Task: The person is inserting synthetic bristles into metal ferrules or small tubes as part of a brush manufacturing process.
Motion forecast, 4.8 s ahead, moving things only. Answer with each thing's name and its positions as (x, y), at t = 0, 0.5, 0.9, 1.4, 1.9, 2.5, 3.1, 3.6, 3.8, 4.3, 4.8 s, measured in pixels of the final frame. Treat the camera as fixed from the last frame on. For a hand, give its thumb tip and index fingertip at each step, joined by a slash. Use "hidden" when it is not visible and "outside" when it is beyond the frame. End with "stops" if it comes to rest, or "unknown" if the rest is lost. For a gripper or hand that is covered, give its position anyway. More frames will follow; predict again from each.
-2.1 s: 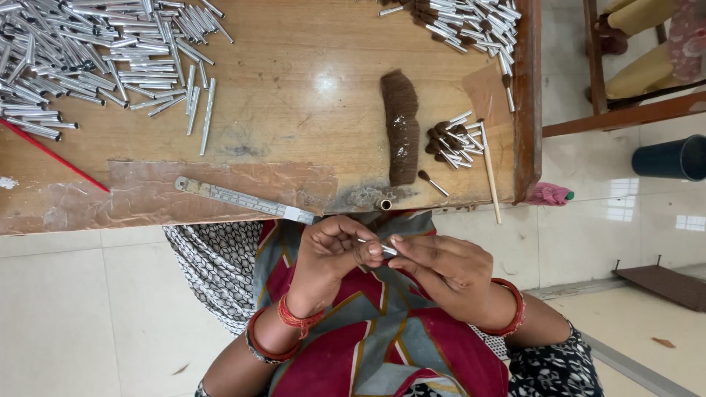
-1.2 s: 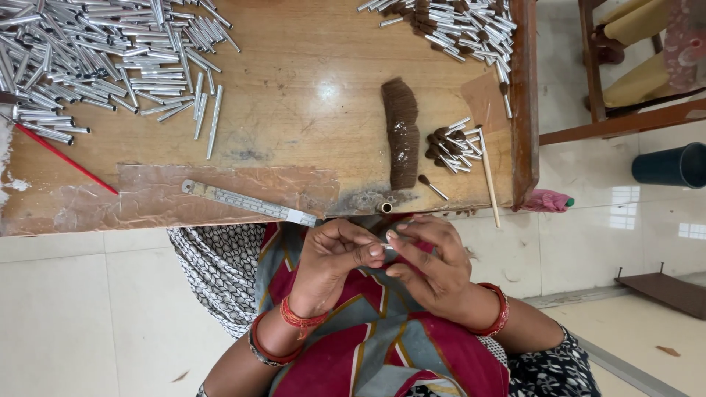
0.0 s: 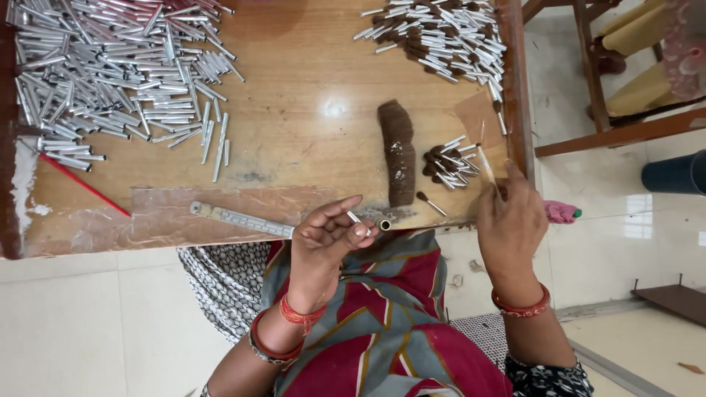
wooden stick with metal tip: (491, 180) (392, 238) (393, 238) (502, 154) (503, 165) stops
silver metal ferrule: (359, 223) (359, 220) (369, 227) (375, 226) (385, 240) (383, 243) (353, 246) (332, 238) (330, 237) (329, 244) (346, 247)
left hand: (361, 227)/(359, 202) (358, 222)/(357, 213) (367, 234)/(361, 226) (379, 238)/(376, 225) (392, 254)/(389, 244) (389, 255)/(386, 236) (307, 253)/(306, 241) (281, 245)/(285, 223) (281, 246)/(287, 223) (307, 249)/(289, 237) (350, 259)/(346, 247)
right hand: (490, 188)/(505, 164) (411, 252)/(395, 235) (411, 254)/(396, 234) (494, 190)/(498, 162) (399, 244)/(400, 235) (395, 248)/(397, 235) (363, 256)/(356, 240) (344, 249)/(332, 235) (340, 248)/(329, 234) (339, 252)/(330, 239) (369, 248)/(365, 238)

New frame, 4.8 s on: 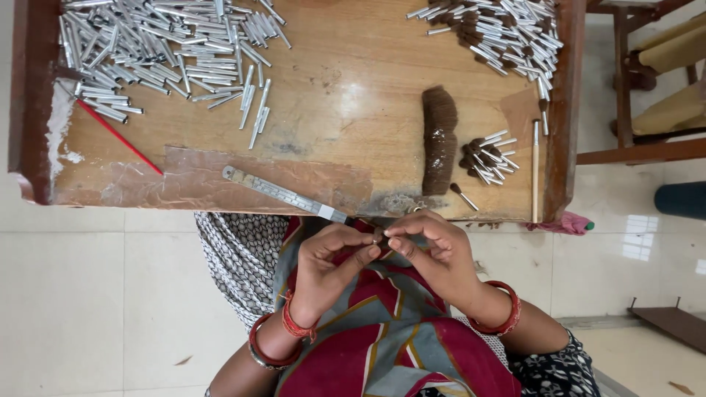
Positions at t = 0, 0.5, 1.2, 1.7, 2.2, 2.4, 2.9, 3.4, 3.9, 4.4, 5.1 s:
small brass shaping cup: (417, 208) (417, 208) (417, 208) (417, 208) (417, 208) (417, 208) (417, 208) (417, 208) (417, 208) (417, 208) (428, 223)
silver metal ferrule: (373, 240) (383, 259) hidden hidden hidden hidden hidden hidden hidden hidden hidden
tuft of brown bristles: hidden hidden hidden hidden hidden hidden (436, 219) (433, 221) (426, 253) (422, 258) (431, 224)
left hand: (374, 252)/(372, 240) (397, 265)/(395, 258) (436, 171)/(454, 114) (437, 197)/(465, 119) (432, 204)/(461, 120) (433, 205)/(462, 121) (441, 192)/(462, 116) (388, 211)/(386, 190) (417, 254)/(420, 248) (419, 263)/(422, 263) (419, 227)/(428, 210)
right hand: (396, 244)/(393, 234) (402, 251)/(405, 247) (473, 228)/(455, 206) (458, 230)/(445, 213) (442, 222)/(444, 212) (444, 224)/(443, 212) (445, 231)/(441, 218) (441, 234)/(438, 221) (439, 262)/(436, 251) (429, 270)/(433, 257) (441, 227)/(439, 218)

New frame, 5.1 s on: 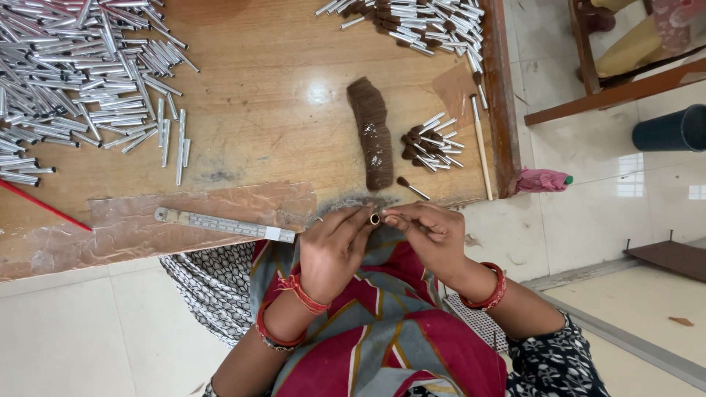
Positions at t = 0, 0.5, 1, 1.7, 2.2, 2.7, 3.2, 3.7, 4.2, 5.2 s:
small brass shaping cup: (375, 218) (372, 220) (368, 228) (391, 214) (369, 215) (373, 222) (370, 214) (367, 215) (367, 214) (365, 210)
tuft of brown bristles: (382, 217) (374, 217) (369, 225) (393, 214) (370, 214) (374, 221) (370, 214) (368, 215) (367, 213) (372, 224)
left hand: (368, 224)/(371, 206) (365, 229)/(369, 213) (366, 236)/(355, 192) (375, 256)/(368, 228) (363, 242)/(350, 225) (368, 235)/(351, 216) (375, 230)/(355, 211) (374, 230)/(354, 209) (359, 224)/(357, 207) (364, 239)/(368, 227)
right hand: (392, 218)/(388, 210) (382, 230)/(377, 207) (381, 244)/(373, 217) (387, 219)/(387, 201) (375, 221)/(371, 203) (375, 227)/(369, 206) (376, 228)/(367, 205) (379, 228)/(368, 204) (379, 225)/(367, 200) (388, 226)/(383, 220)

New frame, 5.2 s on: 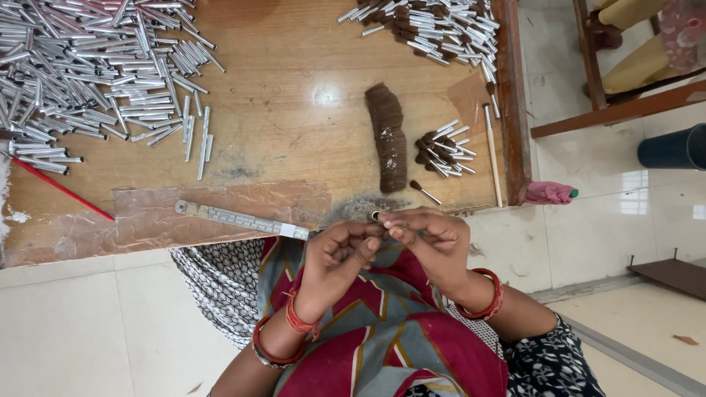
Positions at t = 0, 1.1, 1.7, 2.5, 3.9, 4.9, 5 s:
tuft of brown bristles: (382, 229) (379, 248) (373, 255) (378, 249) (381, 251) (376, 246) (376, 247)
left hand: (373, 244)/(377, 232) (371, 251)/(373, 248) (366, 255)/(368, 258) (216, 150)/(199, 145) (365, 247)/(362, 242) (356, 243)/(352, 239) (356, 244)/(352, 240)
right hand: (397, 231)/(393, 225) (393, 265)/(386, 234) (384, 259)/(377, 251) (394, 255)/(386, 247) (393, 260)/(394, 251) (383, 254)/(378, 240) (383, 254)/(378, 240)

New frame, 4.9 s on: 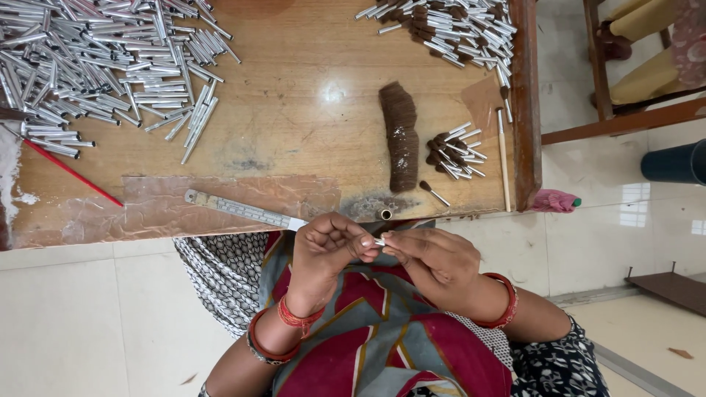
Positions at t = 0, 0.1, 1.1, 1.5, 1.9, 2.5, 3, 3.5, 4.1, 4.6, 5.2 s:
wooden stick with metal tip: (503, 160) (503, 160) (503, 160) (503, 160) (503, 160) (514, 149) (448, 213) (398, 225) (500, 148) (510, 155) (510, 155)
silver metal ferrule: (375, 243) (375, 244) (378, 248) (375, 245) (376, 242) (354, 222) (347, 206) (363, 214) (366, 209) (386, 223) (388, 225)
left hand: (366, 239)/(361, 235) (365, 240)/(361, 236) (367, 246)/(364, 238) (365, 247)/(359, 238) (365, 247)/(359, 241) (352, 224)/(356, 216) (346, 209)/(346, 199) (361, 219)/(358, 209) (372, 219)/(369, 204) (391, 233)/(388, 220) (392, 236)/(390, 226)
right hand: (393, 251)/(389, 237) (392, 251)/(388, 236) (394, 264)/(392, 243) (391, 266)/(397, 236) (385, 267)/(391, 231) (478, 172)/(487, 149) (444, 210)/(433, 189) (418, 238)/(395, 224) (500, 176)/(497, 147) (398, 228)/(400, 214) (400, 224)/(401, 221)

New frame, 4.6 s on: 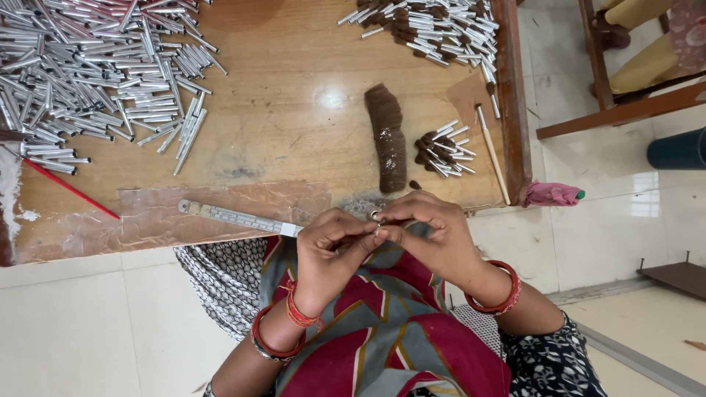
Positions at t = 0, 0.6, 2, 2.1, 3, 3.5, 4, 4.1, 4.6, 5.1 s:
silver metal ferrule: (373, 227) (375, 229) (319, 235) (319, 234) hidden hidden hidden hidden hidden hidden
left hand: (379, 236)/(375, 224) (380, 240)/(377, 230) (282, 242)/(279, 225) (281, 243)/(280, 225) (392, 161)/(393, 82) (393, 177)/(402, 103) (395, 196)/(404, 105) (396, 196)/(402, 104) (394, 190)/(400, 103) (349, 206)/(328, 162)
right hand: (385, 232)/(386, 217) (386, 228)/(388, 224) (331, 247)/(316, 234) (330, 247)/(317, 235) (437, 204)/(414, 190) (428, 212)/(405, 197) (410, 213)/(406, 205) (410, 213)/(405, 205) (414, 221)/(405, 213) (415, 225)/(403, 206)

